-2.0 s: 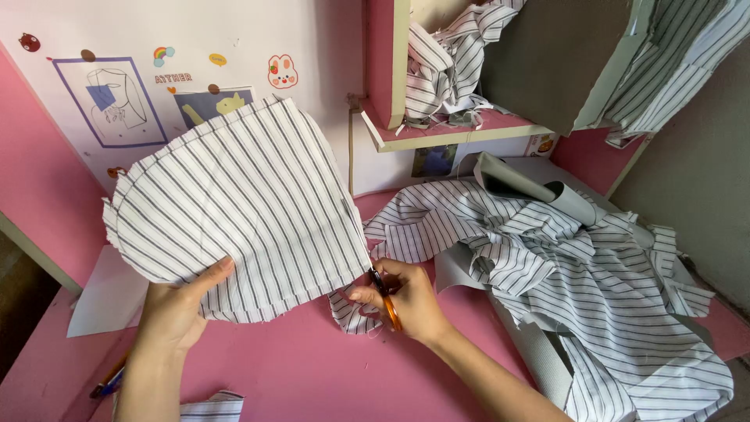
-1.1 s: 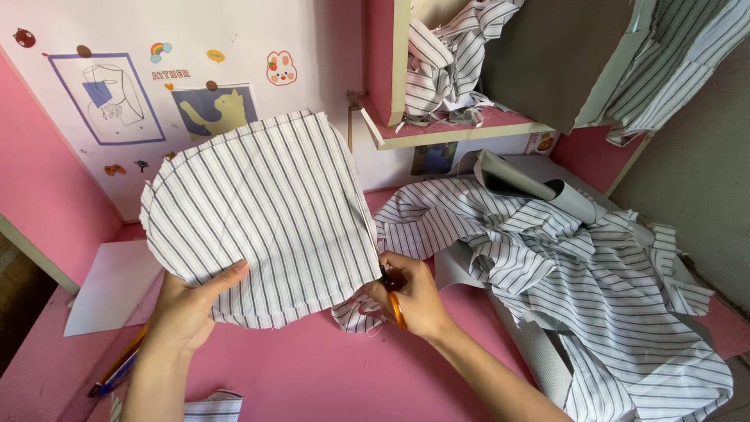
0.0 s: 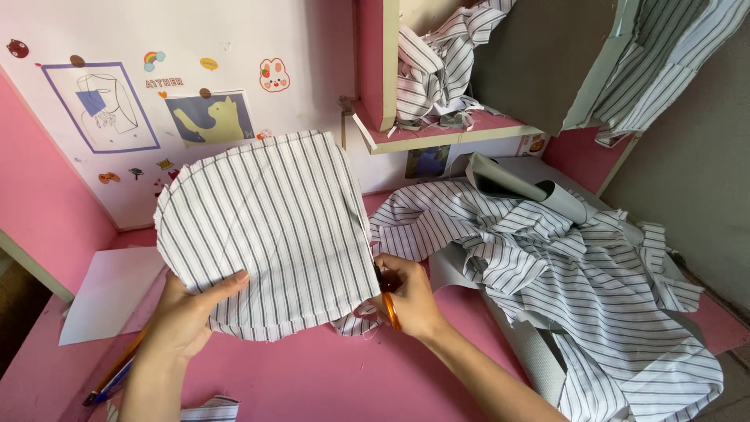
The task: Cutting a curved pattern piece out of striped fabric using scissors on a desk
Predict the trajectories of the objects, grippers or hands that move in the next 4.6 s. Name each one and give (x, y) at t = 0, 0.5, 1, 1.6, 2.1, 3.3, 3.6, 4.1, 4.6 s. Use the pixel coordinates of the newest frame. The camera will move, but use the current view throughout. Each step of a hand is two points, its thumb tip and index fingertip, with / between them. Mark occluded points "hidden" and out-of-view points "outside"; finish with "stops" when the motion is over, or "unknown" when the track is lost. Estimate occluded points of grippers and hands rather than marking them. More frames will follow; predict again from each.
curved striped fabric piece: (270, 237) (272, 239) (271, 239) (288, 252) (286, 250) (294, 260) (293, 261) (295, 287) (285, 350)
orange-handled scissors: (380, 279) (382, 284) (383, 284) (387, 279) (387, 279) (390, 273) (389, 274) (388, 275) (363, 314)
left hand: (245, 280)/(225, 239) (248, 280)/(236, 242) (248, 281)/(237, 244) (257, 286)/(248, 251) (256, 285)/(249, 255) (264, 297)/(256, 257) (262, 296)/(256, 260) (235, 273)/(231, 258) (239, 292)/(241, 275)
right hand: (363, 295)/(369, 291) (364, 289)/(371, 287) (362, 293)/(366, 290) (372, 282)/(365, 276) (374, 283)/(366, 278) (378, 277)/(368, 271) (377, 276)/(374, 277) (373, 285)/(365, 284) (356, 329)/(350, 331)

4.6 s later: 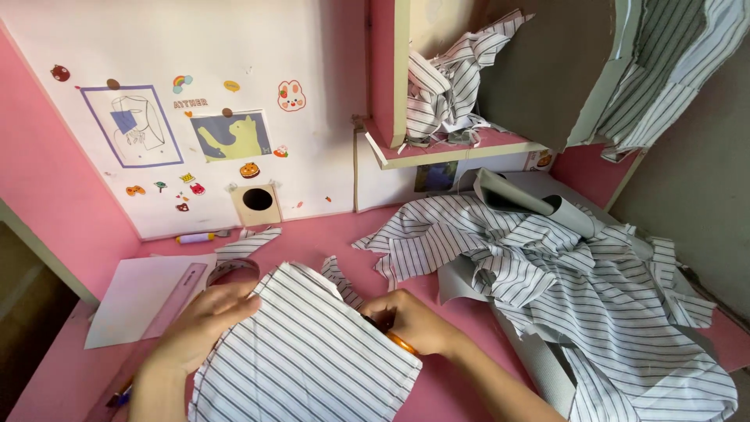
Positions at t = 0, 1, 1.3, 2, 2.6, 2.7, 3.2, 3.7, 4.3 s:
curved striped fabric piece: (299, 358) (311, 376) (313, 375) (311, 375) (316, 382) (315, 382) (319, 381) (317, 386) (315, 387)
orange-handled scissors: (375, 324) (364, 328) (360, 323) (362, 327) (362, 329) (361, 328) stops
left hand: (257, 300)/(258, 285) (302, 299)/(289, 288) (301, 298)/(290, 290) (301, 299)/(288, 290) (316, 309)/(306, 291) (314, 308)/(307, 291) (307, 296)/(309, 298) (317, 303)/(318, 309) (312, 299)/(314, 312)
right hand: (368, 338)/(362, 340) (361, 345)/(355, 347) (360, 342)/(351, 343) (360, 344)/(354, 346) (359, 343)/(360, 344) (360, 343)/(360, 344) (352, 346)/(354, 345) (342, 349)/(344, 346) (343, 346)/(355, 349)

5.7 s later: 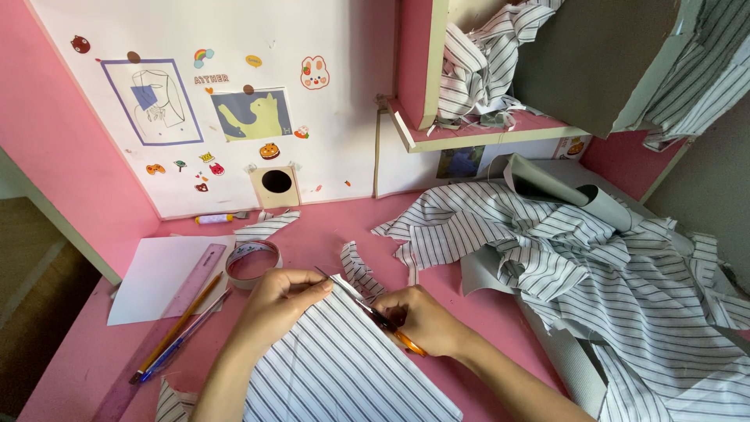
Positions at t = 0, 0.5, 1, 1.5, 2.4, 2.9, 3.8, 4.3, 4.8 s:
orange-handled scissors: (377, 316) (386, 295) (388, 304) (386, 319) (385, 319) stops
left hand: (332, 286)/(334, 297) (317, 273)/(323, 274) (329, 302)/(324, 292) (330, 296)/(314, 308) (331, 299)/(276, 299) (332, 300)/(288, 309) (328, 287)/(281, 302) (333, 292)/(292, 311) (336, 293)/(321, 313)
right hand: (382, 334)/(387, 338) (369, 309)/(382, 322) (379, 312)/(380, 321) (382, 338)/(362, 333) (381, 337)/(378, 340) (377, 346)/(366, 336) (391, 340)/(381, 340) (384, 339)/(372, 338) (371, 342)/(369, 340)

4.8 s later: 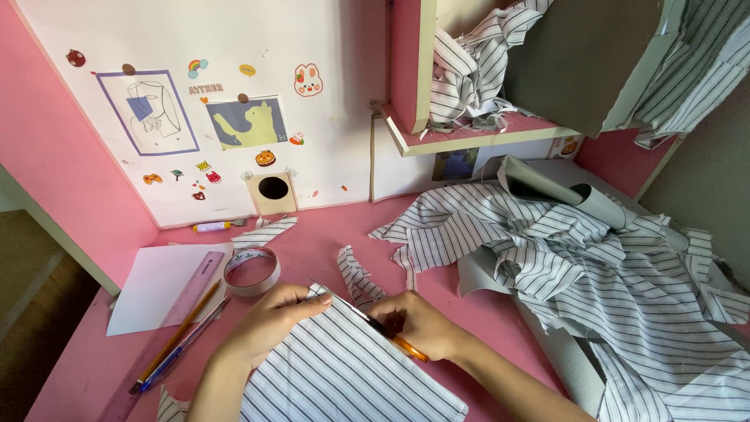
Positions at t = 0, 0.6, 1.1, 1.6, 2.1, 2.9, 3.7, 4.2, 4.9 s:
curved striped fabric piece: (334, 375) (336, 375) (339, 372) (346, 371) (342, 348) (427, 378) (343, 236) (353, 275) (279, 232)
orange-handled scissors: (376, 325) (373, 322) (387, 283) (395, 287) (433, 246) (431, 252) (454, 249) (438, 253) (423, 256)
left hand: (332, 298)/(318, 319) (333, 300)/(326, 320) (325, 291)/(289, 308) (321, 303)/(321, 292) (289, 280)/(284, 273) (260, 275)/(322, 290) (320, 284)/(307, 266) (291, 286)/(295, 265) (265, 267)/(239, 229)
right hand: (368, 346)/(366, 344) (379, 344)/(372, 345) (374, 287)/(371, 308) (384, 316)/(379, 305) (409, 268)/(411, 251) (419, 281)/(413, 267) (461, 233)/(407, 238) (397, 275)/(407, 234) (407, 259)/(405, 276)

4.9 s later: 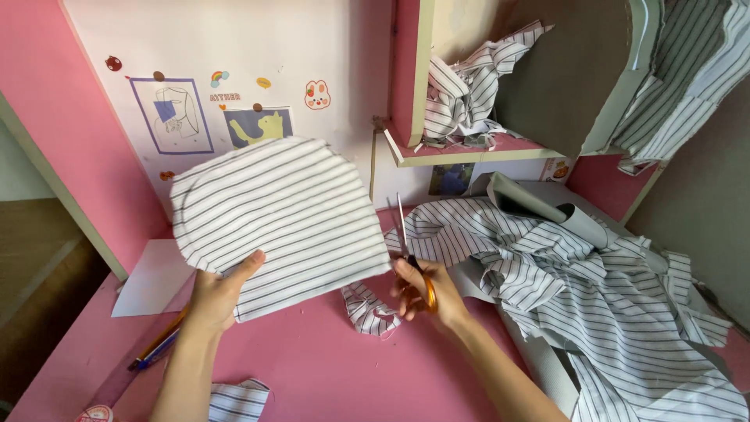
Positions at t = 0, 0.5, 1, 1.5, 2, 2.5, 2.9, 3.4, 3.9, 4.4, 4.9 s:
curved striped fabric piece: (279, 226) (272, 218) (319, 241) (323, 230) (312, 223) (249, 200) (263, 194) (269, 197) (270, 194) (264, 193) (262, 191)
orange-handled scissors: (410, 258) (409, 257) (431, 250) (426, 253) (428, 255) (393, 266) stops
left hand: (263, 256)/(244, 220) (261, 252)/(239, 224) (313, 292)/(306, 265) (310, 283)/(300, 265) (303, 273)/(291, 257) (272, 251)/(260, 232) (279, 253)/(268, 234) stops
right hand: (395, 259)/(393, 276) (389, 265)/(381, 264) (394, 269)/(408, 251) (394, 277)/(404, 255) (395, 278)/(401, 258) (377, 275)/(378, 289) (378, 285)/(373, 268) (376, 283)/(373, 260) (377, 284)/(377, 260) (376, 286)/(378, 265) (375, 292)/(380, 272)

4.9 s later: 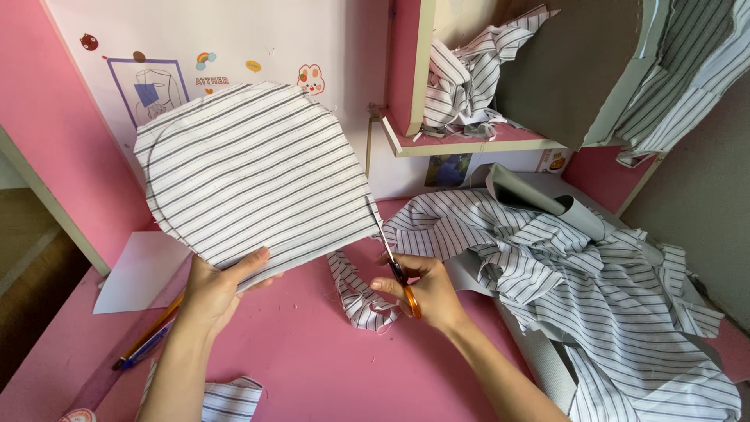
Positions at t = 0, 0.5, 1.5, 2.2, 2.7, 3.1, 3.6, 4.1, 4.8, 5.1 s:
curved striped fabric piece: (254, 182) (263, 180) (281, 189) (299, 200) (296, 201) (291, 217) (287, 225) (292, 228) stops
orange-handled scissors: (393, 260) (395, 262) (397, 260) (403, 265) (401, 265) (400, 265) (400, 268) (401, 269) stops
left hand: (272, 246)/(261, 231) (275, 247)/(264, 232) (284, 254)/(275, 241) (295, 264)/(287, 254) (295, 263)/(287, 252) (257, 250)/(247, 227) (275, 251)/(261, 218) (282, 256)/(265, 219) stops
right hand: (373, 286)/(378, 266) (374, 278)/(374, 264) (382, 275)/(381, 258) (387, 277)/(381, 257) (387, 272)/(385, 252) (390, 276)/(389, 257) (386, 285)/(379, 268) (383, 285)/(378, 268) (387, 284)/(381, 264) (386, 284)/(379, 273)

